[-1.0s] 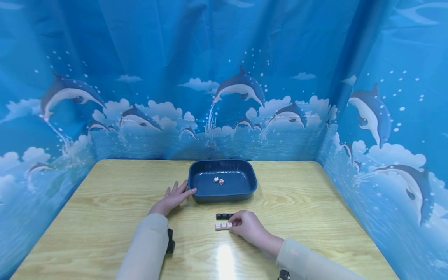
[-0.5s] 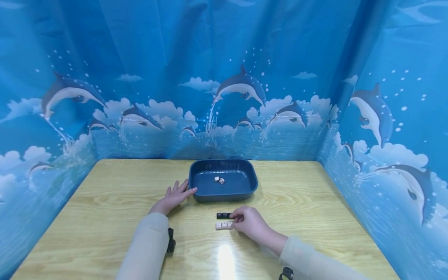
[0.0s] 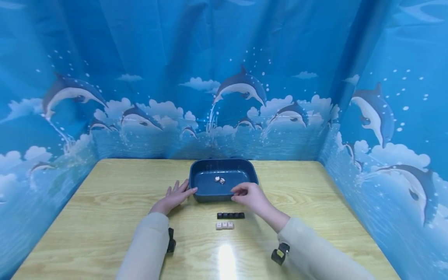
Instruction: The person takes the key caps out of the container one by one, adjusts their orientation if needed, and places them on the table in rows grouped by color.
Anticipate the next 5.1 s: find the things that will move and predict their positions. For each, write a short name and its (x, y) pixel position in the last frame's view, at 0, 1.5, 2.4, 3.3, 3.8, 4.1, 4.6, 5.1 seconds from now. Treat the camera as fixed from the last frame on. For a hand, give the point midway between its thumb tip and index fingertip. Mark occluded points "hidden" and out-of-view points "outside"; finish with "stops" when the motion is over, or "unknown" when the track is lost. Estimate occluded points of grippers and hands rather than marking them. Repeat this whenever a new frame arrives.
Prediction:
pale pink keycap: (222, 180) hidden (233, 180) (242, 196) (240, 211) (239, 214) (239, 222) (237, 225)
right hand: (231, 196) (222, 189) (230, 182) (239, 199) (237, 212) (238, 215) (237, 224) (236, 227)

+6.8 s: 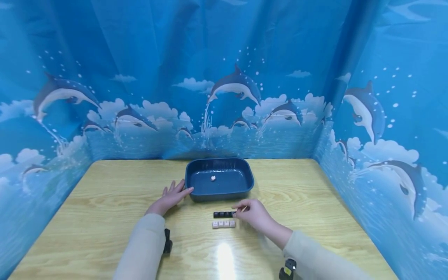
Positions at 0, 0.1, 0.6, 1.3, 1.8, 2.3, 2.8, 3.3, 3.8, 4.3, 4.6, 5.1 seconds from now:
pale pink keycap: (213, 177) (213, 177) (213, 177) (213, 177) (213, 180) (213, 180) (219, 185) (225, 186) (236, 183) (243, 182) (242, 184) (243, 197)
right hand: (233, 213) (233, 209) (228, 192) (219, 183) (215, 183) (214, 185) (219, 188) (224, 188) (233, 185) (241, 183) (241, 186) (242, 199)

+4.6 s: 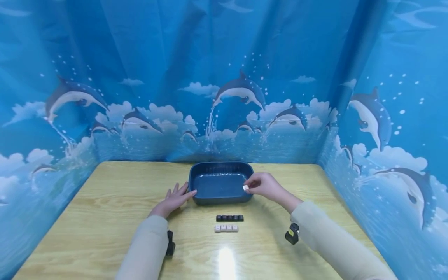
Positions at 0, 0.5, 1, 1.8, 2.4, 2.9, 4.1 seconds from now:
pale pink keycap: (246, 187) (246, 201) (244, 217) (241, 227) (241, 227) (240, 227) hidden
right hand: (244, 189) (245, 203) (244, 218) (241, 229) (240, 229) (240, 230) (218, 227)

